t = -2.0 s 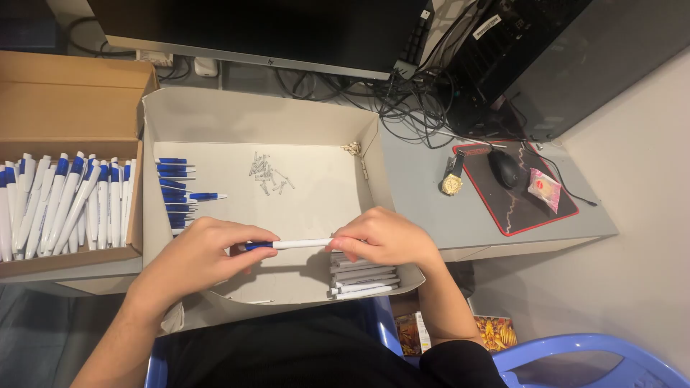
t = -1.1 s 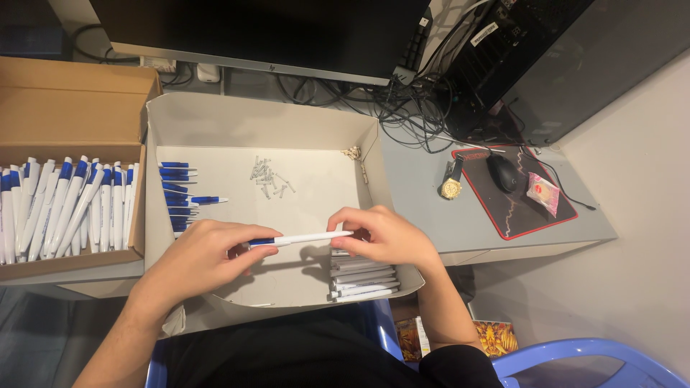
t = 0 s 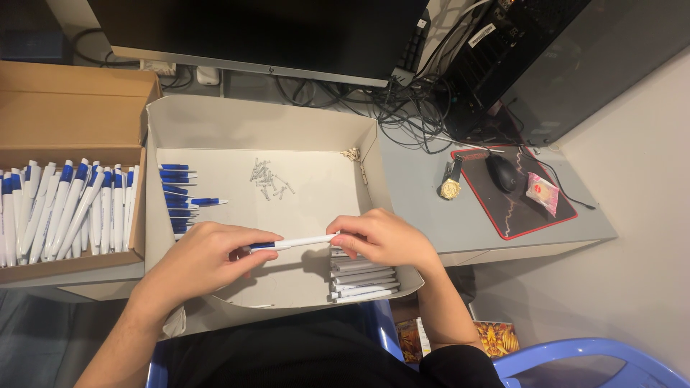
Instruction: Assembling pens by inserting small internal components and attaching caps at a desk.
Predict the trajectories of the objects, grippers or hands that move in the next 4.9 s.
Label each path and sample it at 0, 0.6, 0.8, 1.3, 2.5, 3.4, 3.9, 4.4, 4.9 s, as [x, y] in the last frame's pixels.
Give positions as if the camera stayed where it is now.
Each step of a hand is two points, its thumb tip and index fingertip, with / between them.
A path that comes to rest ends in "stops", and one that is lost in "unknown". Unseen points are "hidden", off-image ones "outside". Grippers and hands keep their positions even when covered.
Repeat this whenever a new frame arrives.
right hand: [336, 238]/[333, 245] [337, 236]/[336, 252] [338, 236]/[337, 253] [337, 239]/[329, 243] [334, 247]/[320, 246] [332, 242]/[345, 261] [333, 240]/[345, 259] [336, 244]/[326, 245] [335, 243]/[328, 247]

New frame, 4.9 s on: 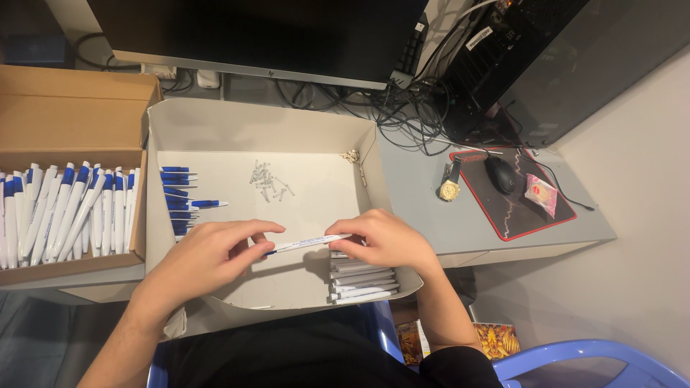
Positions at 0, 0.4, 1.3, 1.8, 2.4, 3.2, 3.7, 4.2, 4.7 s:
left hand: [265, 248]/[280, 232] [268, 252]/[281, 227] [268, 259]/[279, 231] stops
right hand: [335, 243]/[327, 247] [333, 245]/[327, 250] [333, 246]/[351, 261] [331, 243]/[349, 263] [336, 243]/[325, 245] [330, 249]/[339, 259] [333, 246]/[353, 263] [332, 245]/[340, 266] [335, 243]/[320, 245]

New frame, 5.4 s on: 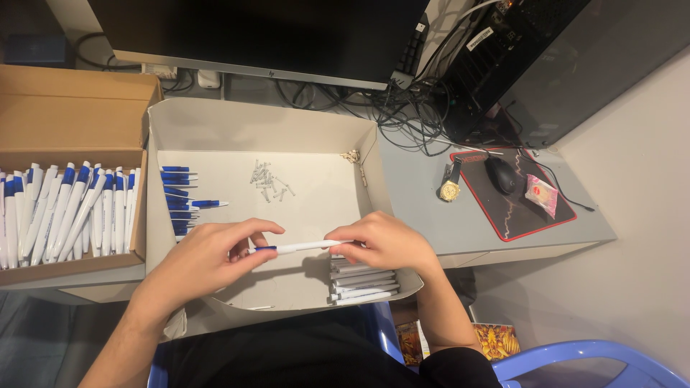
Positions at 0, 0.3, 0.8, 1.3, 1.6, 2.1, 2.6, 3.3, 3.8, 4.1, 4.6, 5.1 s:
white pen with blue grip: [300, 246] [299, 246] [299, 248] [298, 246] [301, 244] [301, 246] [301, 247] [300, 248] [300, 251] [292, 242] [290, 234] [291, 251]
left hand: [269, 259]/[281, 232] [268, 261]/[280, 232] [269, 261]/[281, 233] [269, 260]/[281, 232] [265, 263]/[279, 236] [268, 255]/[282, 233] [268, 259]/[281, 231] [269, 261]/[281, 233] [267, 266]/[277, 242] [264, 250]/[275, 236] [258, 230]/[265, 218] [251, 269]/[271, 248]
right hand: [333, 248]/[325, 252] [333, 248]/[333, 256] [333, 246]/[348, 265] [333, 241]/[333, 258] [334, 246]/[326, 249] [334, 246]/[324, 250] [333, 249]/[324, 251] [334, 251]/[327, 256] [334, 251]/[341, 265] [334, 247]/[321, 251] [336, 253]/[306, 241] [335, 245]/[336, 255]

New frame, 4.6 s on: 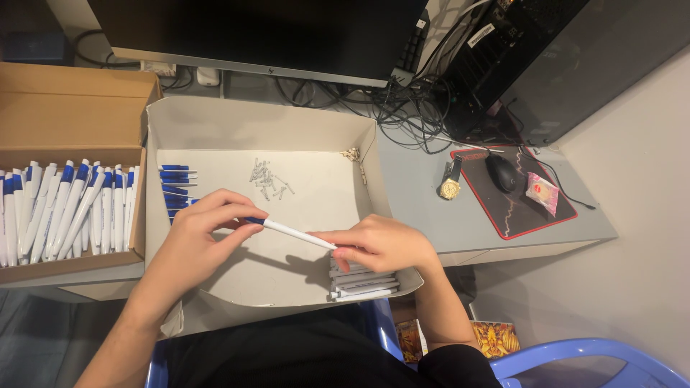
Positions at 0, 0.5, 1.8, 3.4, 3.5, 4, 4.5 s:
white pen with blue grip: [289, 232] [290, 249] [293, 251] [15, 182] [22, 184] [31, 197] hidden
left hand: [257, 228]/[264, 216] [250, 268]/[270, 246] [253, 264]/[270, 249] [32, 193]/[37, 180] [43, 194]/[40, 181] [70, 196]/[49, 185] [95, 188]/[87, 170]
right hand: [335, 251]/[306, 239] [335, 243]/[335, 253] [333, 253]/[341, 262] [335, 252]/[334, 257] stops

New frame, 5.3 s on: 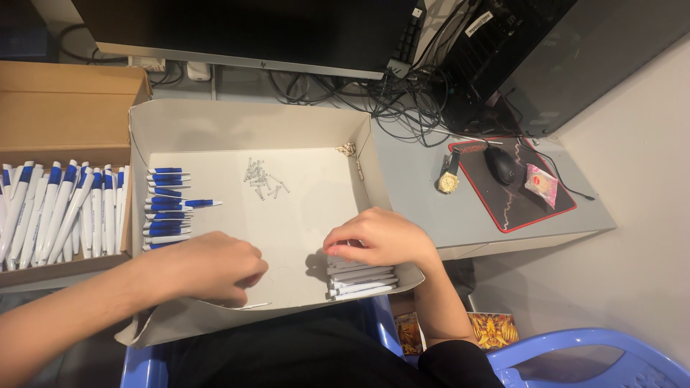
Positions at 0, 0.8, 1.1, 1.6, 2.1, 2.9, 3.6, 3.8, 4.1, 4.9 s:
thin white ink refill: [252, 306] [253, 310] [255, 309] [269, 276] [310, 221] [316, 228] stops
left hand: [237, 300]/[240, 288] [232, 301]/[230, 304] [236, 302]/[232, 305] [265, 280]/[260, 278] [304, 228]/[309, 225] [258, 167]/[260, 159] [249, 177]/[254, 169] [250, 176]/[255, 168] [251, 173]/[255, 166] [252, 170]/[252, 169]
right hand: [332, 248]/[326, 254] [331, 247]/[325, 254] [330, 247]/[325, 254] [332, 247]/[327, 253] [330, 242]/[318, 239] [339, 244]/[339, 254] stops

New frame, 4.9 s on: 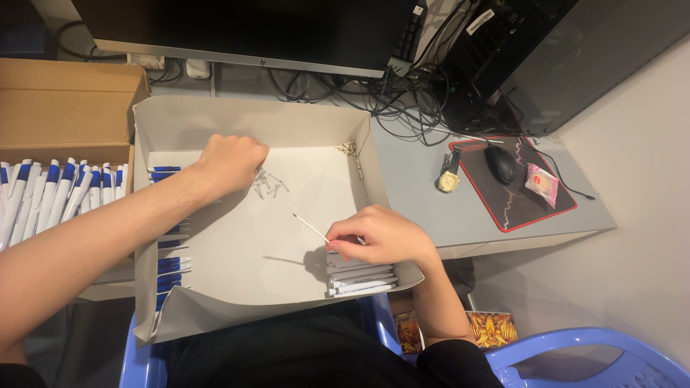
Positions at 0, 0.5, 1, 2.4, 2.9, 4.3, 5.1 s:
thin white ink refill: [312, 228] [313, 228] [313, 228] [313, 228] [312, 228] [321, 201] [316, 209]
small metal spring: hidden hidden hidden hidden [280, 176] [295, 175] [295, 190]
left hand: [251, 168]/[251, 167] [250, 167]/[253, 165] [250, 166]/[254, 167] [248, 164]/[257, 155] [277, 179]/[280, 175] [279, 165]/[268, 171] [276, 177]/[268, 187]
right hand: [336, 243]/[338, 254] [337, 243]/[338, 254] [336, 243]/[337, 254] [336, 243]/[337, 254] [335, 244]/[337, 254] [342, 223]/[338, 237] [339, 225]/[337, 241]

